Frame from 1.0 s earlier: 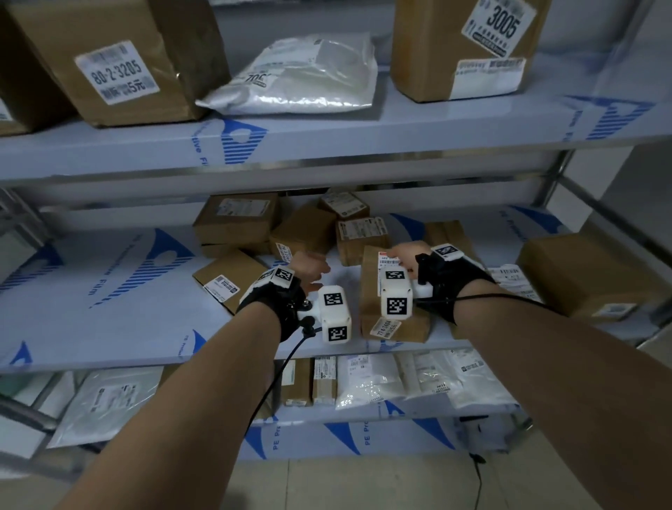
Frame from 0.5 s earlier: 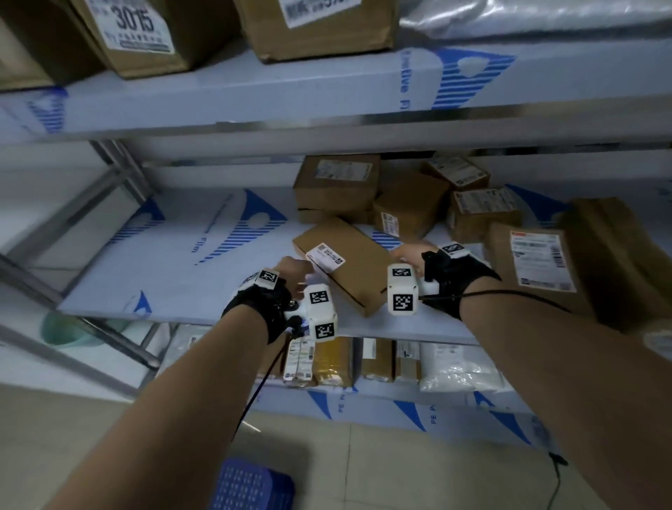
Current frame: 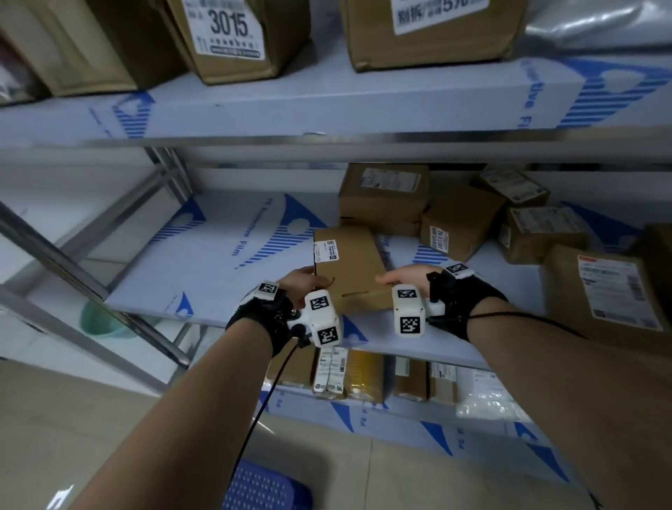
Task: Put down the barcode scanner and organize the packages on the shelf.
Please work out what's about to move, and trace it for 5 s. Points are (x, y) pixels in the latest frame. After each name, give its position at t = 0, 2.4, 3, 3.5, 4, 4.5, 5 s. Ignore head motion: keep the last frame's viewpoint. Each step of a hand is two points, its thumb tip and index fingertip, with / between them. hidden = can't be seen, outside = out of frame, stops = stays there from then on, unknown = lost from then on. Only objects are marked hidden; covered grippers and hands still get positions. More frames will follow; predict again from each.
flat brown box with small label: (350, 265) (191, 254) stops
wide cardboard box labeled 3003: (384, 196) (304, 222) (325, 240) (312, 250) (304, 246) (238, 263) (263, 253)
left hand: (330, 280)/(329, 279) (290, 232)/(285, 241) (297, 229)/(282, 250) (283, 237)/(281, 245) (262, 248)/(259, 236) (186, 286)/(188, 266) (223, 265)/(227, 261)
right hand: (375, 279)/(381, 291) (350, 204)/(363, 211) (349, 200)/(366, 205) (341, 228)/(351, 237) (335, 233)/(339, 239) (258, 264)/(258, 249) (285, 252)/(286, 245)

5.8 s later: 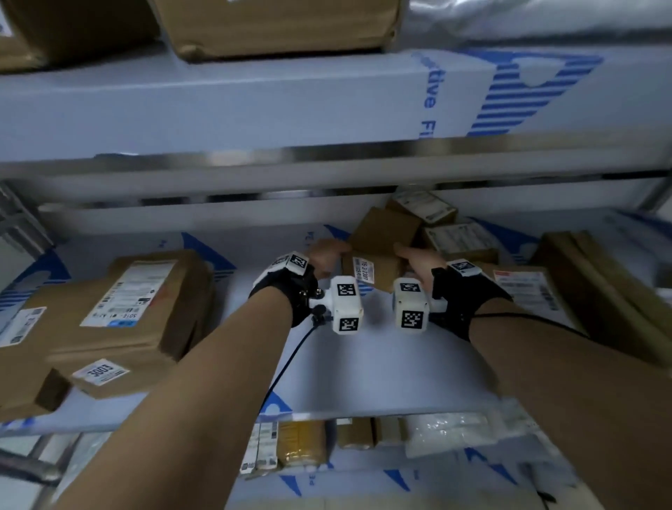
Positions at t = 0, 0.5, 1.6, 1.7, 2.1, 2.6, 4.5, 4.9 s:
taped brown box labeled 76-3-2207: (378, 247) (324, 262) (252, 313) stops
small box labeled 3013: (460, 243) (460, 243) (460, 243) (460, 243) (435, 253) (393, 269) (424, 339) (424, 339)
left hand: (348, 249)/(349, 255) (297, 255)/(296, 256) (376, 260)/(369, 255) (405, 259)/(397, 258) unknown
right hand: (390, 244)/(398, 256) (356, 239)/(346, 247) (453, 247)/(450, 245) unknown

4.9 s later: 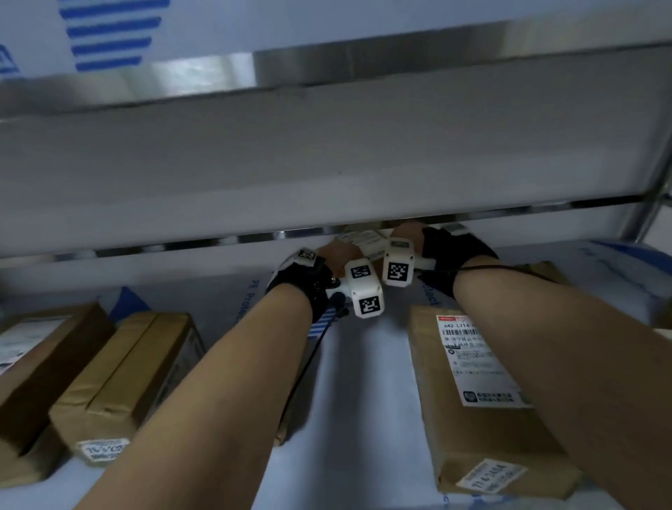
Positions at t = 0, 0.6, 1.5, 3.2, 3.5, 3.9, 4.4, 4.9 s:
small box with large white label: (366, 246) (341, 287) (330, 310) (335, 354) (332, 363) stops
brown box with red-marked shipping label: (486, 394) (486, 394) (486, 394) (486, 394) (462, 372) (471, 366) (487, 342) (487, 342)
long narrow brown box labeled 3002: (546, 276) (546, 276) (546, 276) (546, 276) (546, 276) (546, 276) (622, 342) (606, 339)
left hand: (356, 259)/(355, 259) (304, 224)/(327, 264) (313, 352)/(304, 259) (366, 383)/(368, 367) (395, 379)/(398, 357) (450, 387)/(433, 372) (593, 377)/(610, 374) (613, 366)/(588, 368)
right hand: (378, 238)/(390, 239) (387, 235)/(379, 276) (351, 295)/(351, 322) (517, 389)/(536, 372) (474, 360)/(474, 359) (484, 315)/(480, 315) unknown

